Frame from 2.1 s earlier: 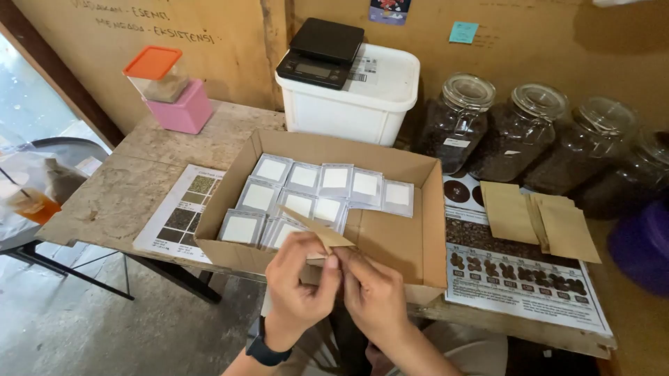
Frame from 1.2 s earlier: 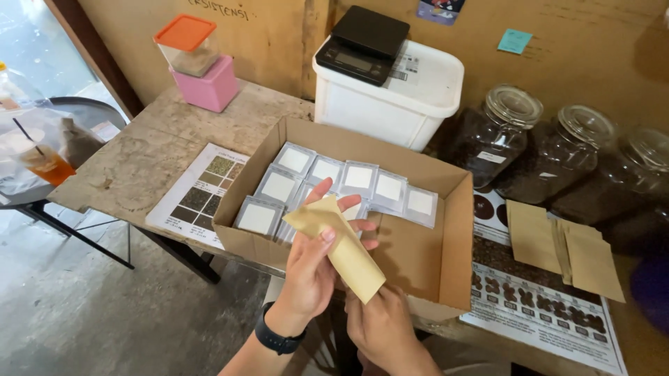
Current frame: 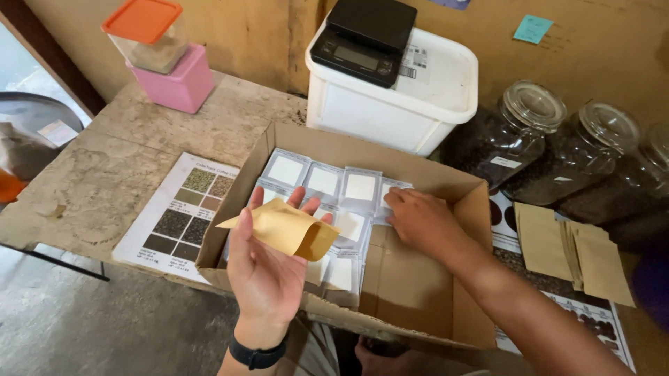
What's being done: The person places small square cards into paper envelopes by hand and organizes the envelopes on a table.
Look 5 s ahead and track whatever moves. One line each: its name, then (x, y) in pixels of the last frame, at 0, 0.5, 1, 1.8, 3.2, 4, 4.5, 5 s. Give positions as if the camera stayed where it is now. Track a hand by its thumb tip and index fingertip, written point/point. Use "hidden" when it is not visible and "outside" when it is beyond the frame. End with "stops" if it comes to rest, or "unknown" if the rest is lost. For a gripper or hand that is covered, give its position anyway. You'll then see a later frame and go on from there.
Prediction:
tan paper envelope: (284, 230) (292, 231) (292, 228) (288, 232) (300, 249) (321, 264) (330, 268) (341, 265)
white square card sachet: (393, 198) (430, 185) (423, 211) (359, 266) (357, 295) (351, 292) (343, 296) hidden
left hand: (244, 214)/(264, 189) (255, 216)/(270, 193) (250, 212)/(266, 194) (258, 219)/(271, 200) (265, 239)/(276, 215) (282, 238)/(307, 232) (296, 239)/(313, 231) (309, 236)/(331, 221)
right hand: (389, 218)/(396, 210) (441, 184)/(440, 183) (414, 224)/(424, 198) (380, 276)/(374, 277) (385, 299)/(361, 294) (369, 314)/(369, 296) (355, 318)/(354, 297) (378, 294)/(359, 275)

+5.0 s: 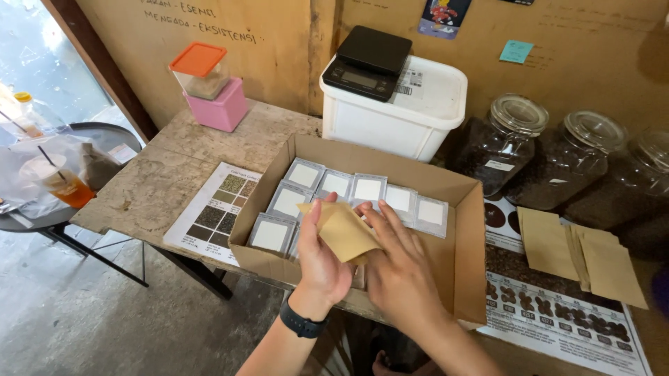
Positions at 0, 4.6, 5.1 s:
tan paper envelope: (343, 231) outside outside
right hand: (374, 256)/(358, 240) outside outside

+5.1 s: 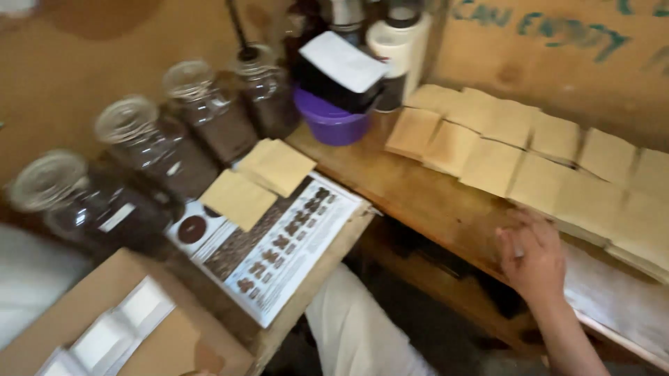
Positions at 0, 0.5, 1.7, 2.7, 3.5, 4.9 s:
tan paper envelope: (238, 198) (238, 198) (238, 198) (258, 180) outside outside
right hand: (504, 231)/(506, 238) (287, 273)/(288, 268) (256, 226)/(244, 220) (277, 183)/(275, 170) outside outside

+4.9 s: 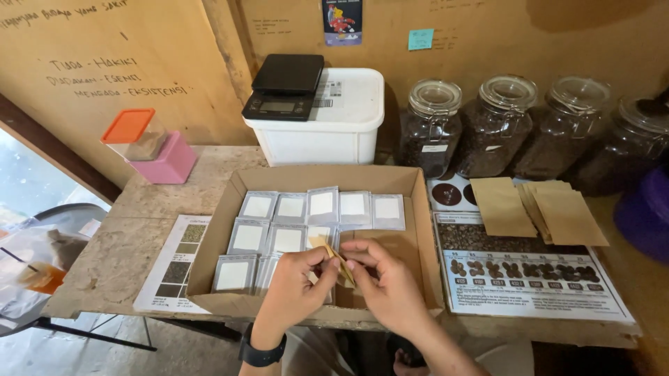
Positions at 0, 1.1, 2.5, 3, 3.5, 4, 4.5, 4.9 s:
tan paper envelope: (334, 258) (306, 254) (303, 281) (317, 276) (267, 232) (254, 227) (256, 227) (262, 227)
left hand: (337, 260)/(327, 281) (329, 279)/(336, 270) (287, 278)/(266, 234) (294, 291)/(281, 231) (243, 232)/(246, 204) (226, 227)/(243, 210) (225, 227)/(236, 209) (232, 226)/(242, 207)
right hand: (349, 265)/(341, 249) (347, 283)/(338, 276) (326, 316)/(321, 308) (329, 309)/(328, 279) (401, 291)/(391, 280) (415, 234)/(414, 219) (351, 227)/(353, 212) (368, 219)/(362, 221)

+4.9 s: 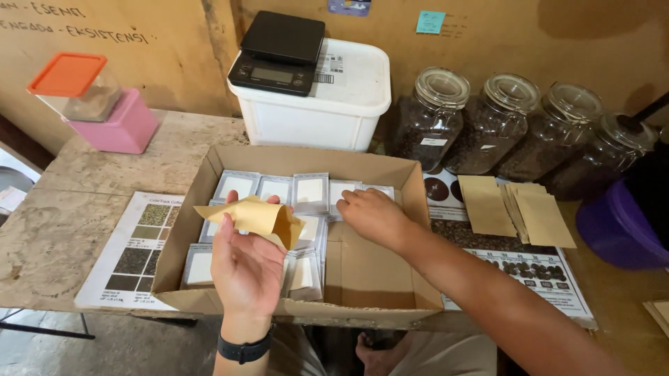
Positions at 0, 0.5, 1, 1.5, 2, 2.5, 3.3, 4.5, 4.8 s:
white square card sachet: (343, 196) (353, 193) (360, 184) (369, 176) (364, 202) (326, 255) (306, 254) (305, 246) (307, 244)
left hand: (225, 218)/(234, 194) (219, 219)/(232, 193) (220, 216)/(236, 193) (211, 216)/(244, 196) (213, 220)/(243, 199) (218, 224)/(234, 201) (220, 229)/(222, 199) (226, 229)/(220, 198) (232, 232)/(218, 196)
right hand: (359, 211)/(352, 213) (361, 191)/(362, 186) (363, 178)/(364, 161) (365, 179)/(370, 172) (358, 208)/(362, 185) (332, 262)/(322, 253) (319, 260)/(313, 253) (328, 253)/(314, 246) (329, 253)/(315, 243)

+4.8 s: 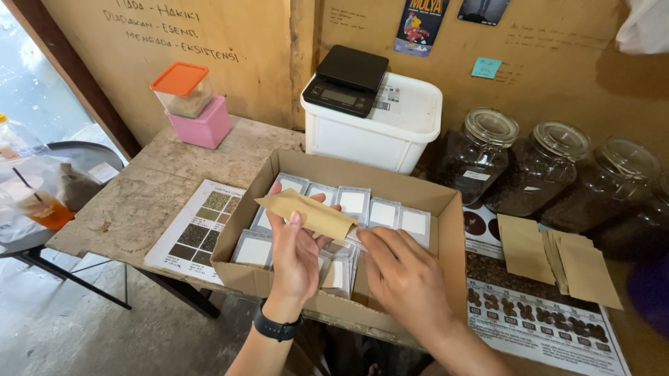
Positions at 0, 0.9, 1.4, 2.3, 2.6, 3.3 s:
tan paper envelope: (308, 214) (306, 216) (298, 227) (296, 231) (302, 231) (378, 219)
white square card sachet: (353, 234) (342, 242) (324, 253) (320, 263) hidden hidden
left hand: (294, 212)/(284, 185) (285, 213)/(287, 187) (265, 211)/(281, 192) (266, 208)/(285, 197) (277, 210)/(292, 192) (359, 237)/(363, 218)
right hand: (371, 246)/(361, 234) (353, 243)/(347, 233) (333, 258)/(326, 248) (320, 280)/(317, 259) (318, 273)/(322, 263) (389, 225)/(402, 216)

